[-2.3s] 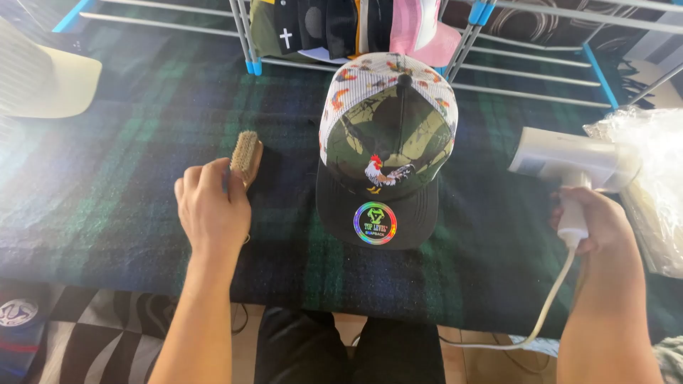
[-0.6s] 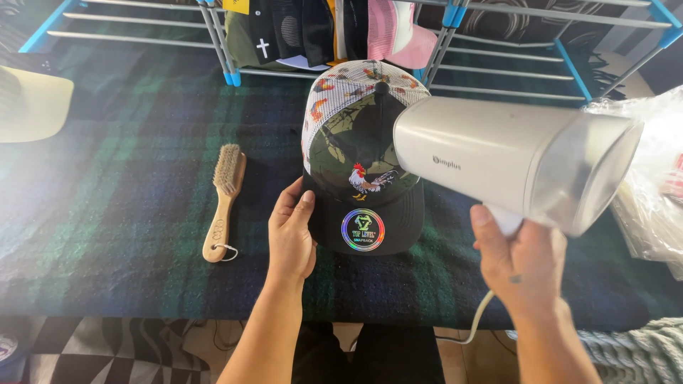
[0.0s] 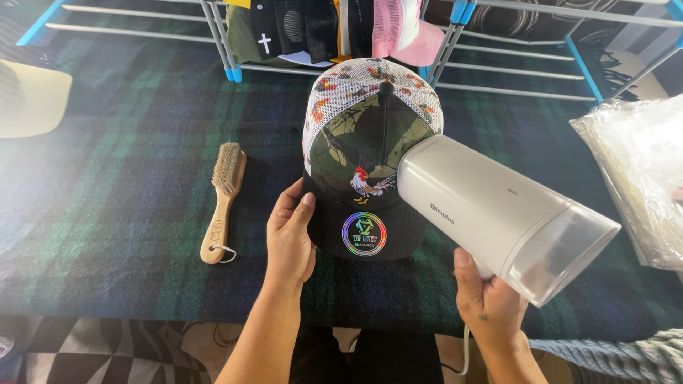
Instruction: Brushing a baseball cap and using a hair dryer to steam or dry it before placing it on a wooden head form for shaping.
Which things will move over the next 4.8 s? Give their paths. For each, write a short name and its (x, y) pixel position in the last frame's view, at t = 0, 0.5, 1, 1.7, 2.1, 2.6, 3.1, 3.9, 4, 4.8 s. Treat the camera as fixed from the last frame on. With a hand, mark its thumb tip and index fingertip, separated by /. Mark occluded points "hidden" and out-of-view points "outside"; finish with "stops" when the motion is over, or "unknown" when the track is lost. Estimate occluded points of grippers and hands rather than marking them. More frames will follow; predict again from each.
white handheld steamer: (502, 219) (492, 238) (510, 112) (536, 167) (430, 50) (281, 195) (280, 236) (445, 67) (421, 62) (292, 243)
camouflage rooster baseball cap: (370, 158) (371, 157) (366, 160) (367, 158) (372, 161) (386, 137) (373, 144) (372, 159) (372, 159) (374, 149)
left hand: (310, 195)/(310, 177) (307, 195)/(310, 178) (307, 194)/(311, 177) (302, 193)/(310, 176) (300, 194)/(310, 176) (293, 220)/(290, 221) (232, 201)/(282, 187) (258, 190)/(311, 182) (257, 191)/(310, 181) (242, 194)/(303, 181)
right hand: (462, 253)/(483, 226) (458, 272)/(475, 236) (482, 182)/(514, 133) (511, 226)/(536, 188) (452, 131)/(471, 64) (363, 223)/(345, 167) (371, 242)/(322, 221) (451, 144)/(449, 85) (444, 132)/(437, 66) (375, 240)/(337, 222)

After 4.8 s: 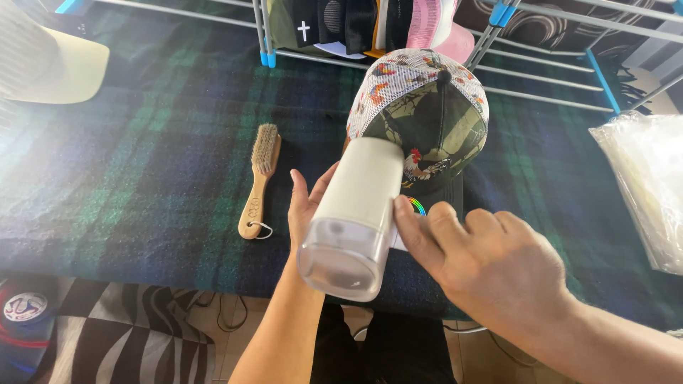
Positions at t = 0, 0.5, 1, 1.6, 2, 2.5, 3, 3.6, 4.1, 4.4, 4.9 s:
white handheld steamer: (354, 217) (383, 235) (411, 241) (460, 245) (463, 265) (469, 240) (448, 254) (547, 223) (452, 243) (516, 224) (482, 243)
left hand: (293, 172)/(346, 165) (292, 170)/(344, 164) (302, 170)/(347, 166) (301, 171)/(347, 167) (351, 187)/(353, 176) (359, 195)/(359, 181) stops
right hand: (435, 219)/(403, 198) (434, 238)/(433, 222) (454, 261)/(469, 235) (514, 235)/(515, 237) (518, 251)/(510, 256) (519, 229)/(517, 233) (506, 232)/(499, 241) (525, 269)/(540, 225) (518, 233)/(507, 238) (551, 235)/(556, 222) (509, 233)/(510, 218)

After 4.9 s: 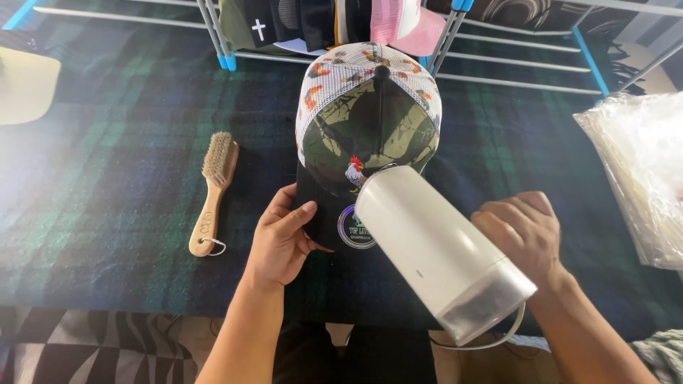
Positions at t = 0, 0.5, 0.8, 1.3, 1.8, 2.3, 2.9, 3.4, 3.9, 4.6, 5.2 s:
white handheld steamer: (440, 251) (508, 195) (472, 264) (345, 240) (331, 209) (296, 166) (368, 211) (484, 234) (373, 200) (332, 172) (450, 222)
camouflage rooster baseball cap: (367, 144) (367, 145) (366, 145) (368, 133) (361, 115) (376, 125) (362, 130) (365, 145) (363, 127) (376, 105) (366, 146)
left hand: (311, 203)/(313, 186) (311, 204)/(310, 188) (311, 203)/(311, 189) (313, 201)/(313, 187) (261, 184)/(311, 178) (233, 185)/(306, 185) (235, 185)/(311, 179) (238, 185)/(311, 179) (232, 187)/(311, 179) (225, 186)/(305, 187) (239, 184)/(308, 180)
right hand: (467, 238)/(469, 222) (509, 237)/(514, 213) (500, 268)/(508, 235) (412, 214)/(419, 222) (385, 222)/(427, 200) (337, 224)/(363, 173) (401, 274)/(424, 238) (490, 282)/(493, 257) (402, 258)/(432, 239) (363, 232)/(390, 219) (475, 280)/(497, 271)

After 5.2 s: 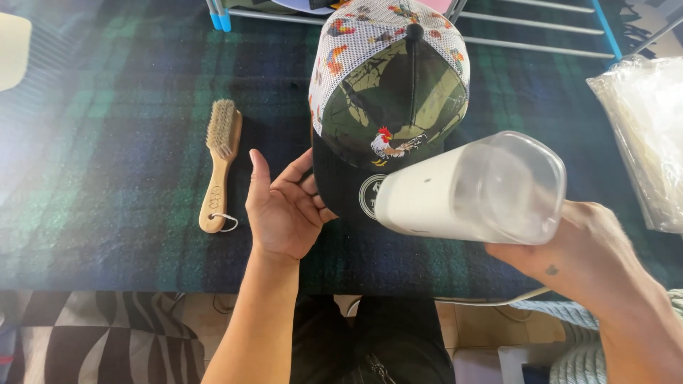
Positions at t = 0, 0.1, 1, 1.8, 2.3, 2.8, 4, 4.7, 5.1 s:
white handheld steamer: (470, 192) (485, 191) (460, 220) (585, 142) outside (520, 93) (517, 128) outside (540, 94)
left hand: (252, 156)/(323, 150) (253, 156)/(323, 150) (315, 172)/(320, 150) (302, 133)/(275, 106) (314, 83)/(310, 57) (307, 92)/(310, 69) (309, 95)/(315, 71) (302, 100)/(307, 79) (304, 98)/(307, 78)
right hand: (495, 249)/(517, 239) (509, 244)/(541, 242) (493, 237)/(497, 205) (537, 165)/(563, 125) (552, 47)/(566, 26) (502, 141)/(505, 139) (486, 172)/(486, 170) (556, 56)/(567, 25) (510, 146)/(512, 142)

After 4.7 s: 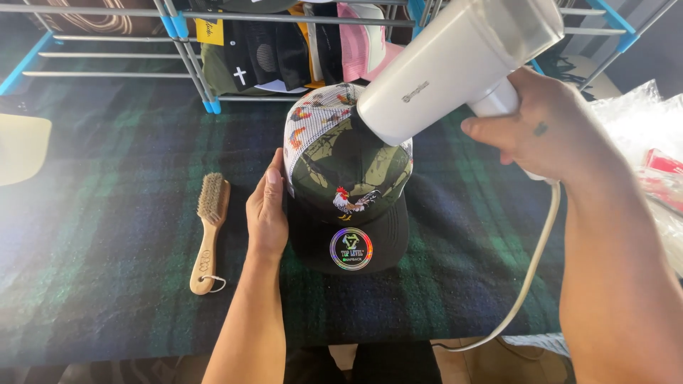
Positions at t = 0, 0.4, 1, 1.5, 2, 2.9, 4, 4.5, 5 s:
white handheld steamer: (459, 64) (479, 148) (493, 110) (468, 111) (529, 185) (169, 30) (211, 151) (201, 174) (281, 54)
left hand: (273, 173)/(280, 152) (274, 171)/(280, 152) (274, 170)/(284, 149) (275, 169)/(284, 147) (315, 229)/(328, 226) (193, 89)/(199, 97) (229, 187)/(232, 195) (223, 211)/(228, 216) (260, 98)/(261, 78)
right hand: (471, 125)/(478, 100) (461, 193)/(465, 188) (470, 175)/(487, 189) (460, 162)/(460, 157) (496, 232)/(481, 266) (401, 164)/(404, 135) (402, 155)/(407, 129) (406, 163)/(411, 131) (405, 165)/(411, 135)

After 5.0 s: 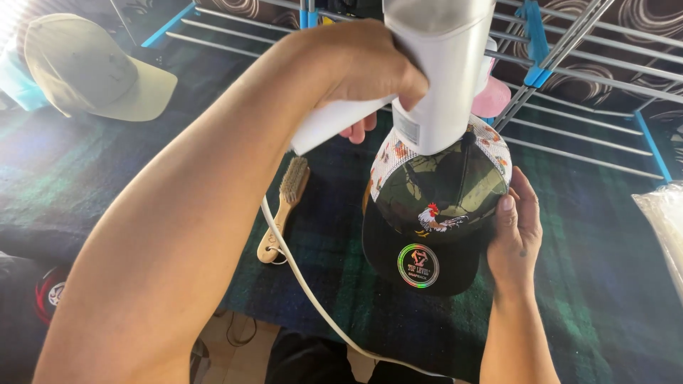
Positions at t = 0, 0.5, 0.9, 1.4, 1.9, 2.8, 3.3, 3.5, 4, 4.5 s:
white handheld steamer: (438, 69) (328, 119) (320, 173) (408, 73) (322, 159) (376, 218) (390, 217) (560, 148) (257, 266) (261, 272)
camouflage rooster baseball cap: (435, 203) (436, 199) (438, 198) (435, 201) (438, 199) (457, 193) (468, 186) (441, 237) (436, 200) (446, 176)
left hand: (410, 105)/(402, 86) (329, 163)/(326, 170) (333, 203)/(335, 222) (391, 125)/(382, 115) (331, 194)/(332, 203) (350, 265)/(328, 236) (381, 251)/(367, 208) (487, 213)/(452, 165) (304, 309)/(304, 305) (299, 301)/(290, 258)
right hand: (504, 200)/(513, 173) (505, 197)/(514, 171) (508, 196)/(515, 169) (507, 201)/(516, 173) (505, 200)/(515, 171) (508, 204)/(520, 175) (522, 200)/(513, 176) (524, 200)/(502, 189) (477, 319)/(471, 305) (465, 260)/(448, 258)

